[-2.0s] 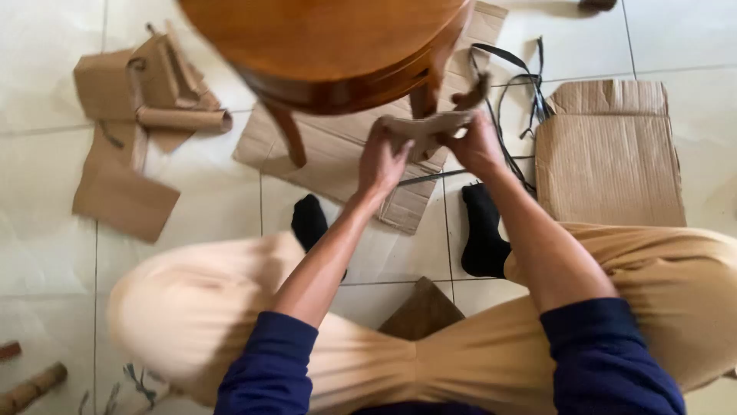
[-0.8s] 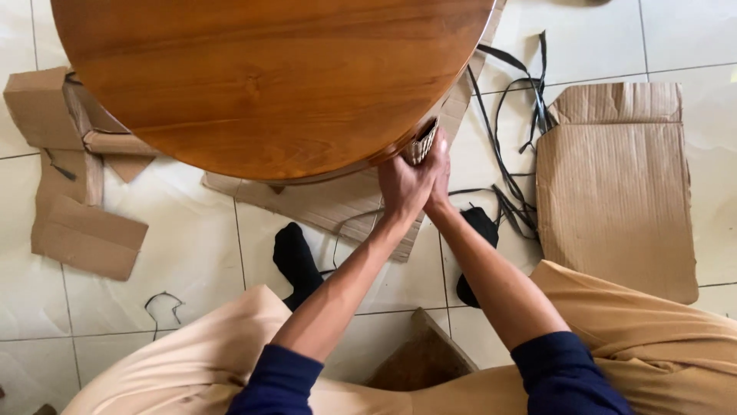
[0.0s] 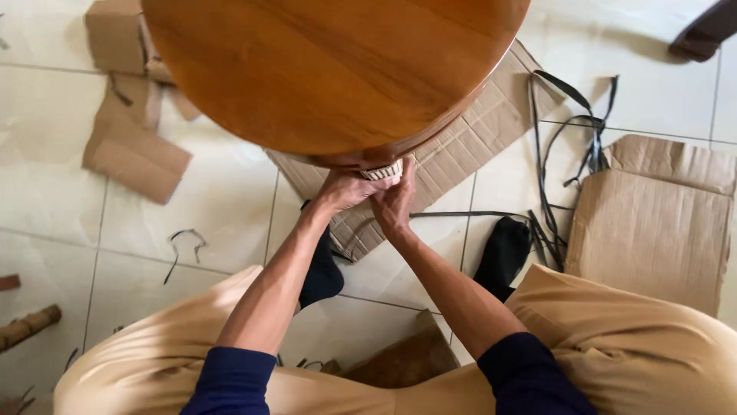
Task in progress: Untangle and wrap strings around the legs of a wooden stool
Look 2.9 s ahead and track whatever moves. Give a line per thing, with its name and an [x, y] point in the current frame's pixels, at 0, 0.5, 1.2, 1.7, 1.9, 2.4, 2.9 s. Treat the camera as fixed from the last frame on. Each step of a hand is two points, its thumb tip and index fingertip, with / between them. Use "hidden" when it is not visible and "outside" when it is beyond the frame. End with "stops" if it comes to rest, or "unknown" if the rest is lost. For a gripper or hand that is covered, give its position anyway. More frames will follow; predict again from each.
small corrugated cardboard wrap: [382, 175] [373, 169] [388, 185] [376, 186] [373, 184] [370, 170] [367, 173]
left hand: [392, 194]/[386, 169] [392, 161]/[363, 135] [393, 183]/[377, 149] [402, 173]/[384, 147] [397, 168]/[379, 137] [394, 176]/[372, 144] [394, 175]/[375, 142]
right hand: [367, 177]/[389, 151] [365, 184]/[394, 150] [383, 175]/[399, 176] [391, 180]/[392, 168] [356, 194]/[389, 158] [367, 170]/[363, 158] [360, 175]/[365, 160]

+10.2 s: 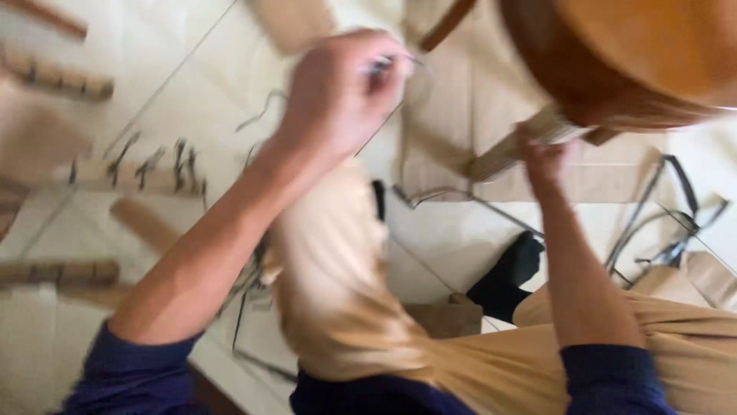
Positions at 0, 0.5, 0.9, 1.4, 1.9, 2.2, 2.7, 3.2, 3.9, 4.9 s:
small corrugated cardboard wrap: [524, 141] [518, 156] [515, 150] [535, 150] [543, 122] stops
short black string: [389, 66] [440, 128] [455, 146] [479, 144] [509, 141] [531, 139] [515, 134] stops
left hand: [392, 74]/[400, 77] [476, 98]/[470, 105] [456, 133]/[463, 128] [462, 110]/[463, 110] [463, 116]/[460, 116] [476, 112]/[475, 113] [488, 116]/[494, 112] [514, 136]/[501, 135] [516, 137]/[508, 140] [512, 161]/[510, 162]
right hand: [525, 132]/[540, 121] [489, 147]/[486, 136] [462, 150]/[487, 130] [536, 124]/[520, 124] [540, 124]/[530, 129] [548, 136]/[541, 131] [530, 138]/[530, 141] [539, 141]/[538, 143] [520, 137]/[522, 143] [518, 132]/[519, 129]

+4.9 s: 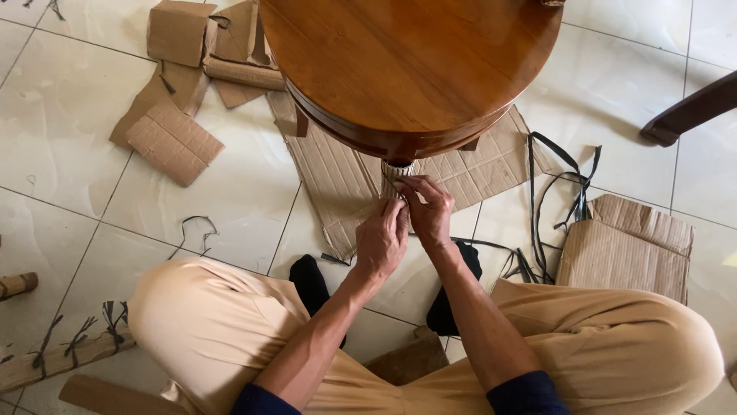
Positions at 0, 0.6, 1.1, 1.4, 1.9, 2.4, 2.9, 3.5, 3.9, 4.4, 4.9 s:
short black string: [397, 188] [398, 194] [399, 180] [415, 172] [409, 181] [400, 180] [391, 176] [393, 170] [393, 171] [402, 170] [404, 173]
left hand: [406, 209]/[405, 210] [398, 204]/[399, 207] [390, 172]/[378, 163] [411, 177]/[369, 152] [422, 183]/[388, 169] [406, 179]/[390, 172] [392, 176]/[385, 165] [381, 164]/[380, 171] [391, 168]/[380, 175] [393, 171]/[387, 181] [397, 172]/[392, 178]
right hand: [398, 183]/[397, 181] [404, 190]/[398, 187] [429, 180]/[420, 185] [448, 177]/[438, 180] [419, 187]/[410, 193] [395, 180]/[419, 160] [386, 178]/[410, 174] [383, 172]/[408, 168] [390, 173]/[411, 164] [418, 169]/[411, 178] [407, 181]/[400, 190]

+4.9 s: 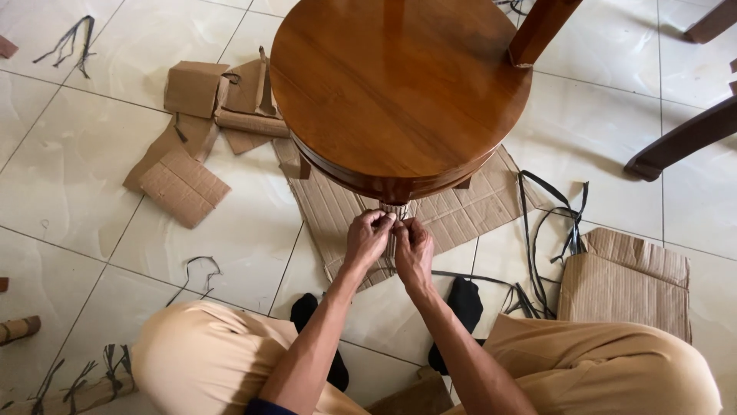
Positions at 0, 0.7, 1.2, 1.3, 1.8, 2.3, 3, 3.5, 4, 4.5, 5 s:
short black string: [397, 217] [400, 220] [406, 229] [405, 230] [402, 223] [396, 227] [394, 222] [394, 223] [392, 221] [399, 217] [401, 216]
left hand: [392, 215]/[387, 221] [398, 219]/[395, 220] [400, 222]/[399, 225] [399, 223]/[399, 226] [401, 223]/[398, 226] [400, 226]/[397, 223] [398, 230]/[398, 227] [395, 232]/[396, 226] [391, 227]/[393, 232] [393, 221]/[390, 230] [396, 219]/[392, 227]
right hand: [401, 225]/[394, 234] [396, 229]/[387, 238] [391, 233]/[382, 242] [391, 235]/[383, 243] [409, 223]/[401, 235] [406, 223]/[403, 233] [397, 221]/[400, 224] [397, 221]/[398, 224] [400, 219]/[401, 220] [399, 221]/[393, 230] [398, 220]/[396, 228]

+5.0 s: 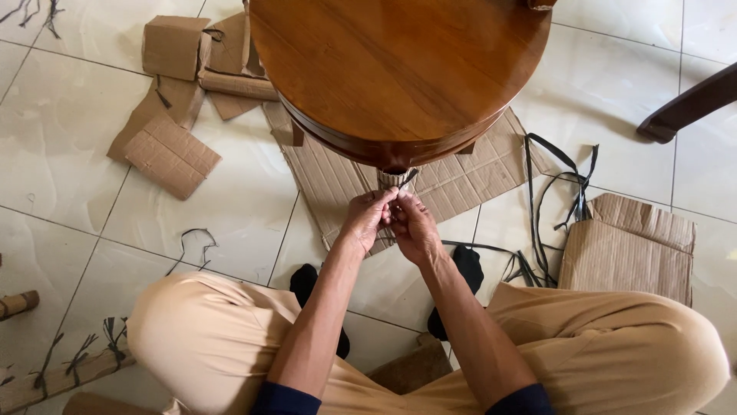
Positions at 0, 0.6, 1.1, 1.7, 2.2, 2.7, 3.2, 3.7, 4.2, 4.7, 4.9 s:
left hand: [398, 189]/[393, 198] [396, 197]/[391, 200] [390, 198]/[390, 194] [385, 195]/[386, 190] [389, 187]/[393, 188] [383, 186]/[384, 186] [406, 178]/[402, 184] [401, 182]/[401, 185] stops
right hand: [400, 190]/[398, 199] [405, 191]/[407, 182] [405, 193]/[409, 186] [426, 181]/[421, 180] [440, 169]/[427, 174] [427, 160]/[426, 153] [428, 153]/[426, 153] [414, 175]/[414, 162] [408, 182]/[407, 186] [405, 189]/[400, 193] [407, 186]/[402, 192]

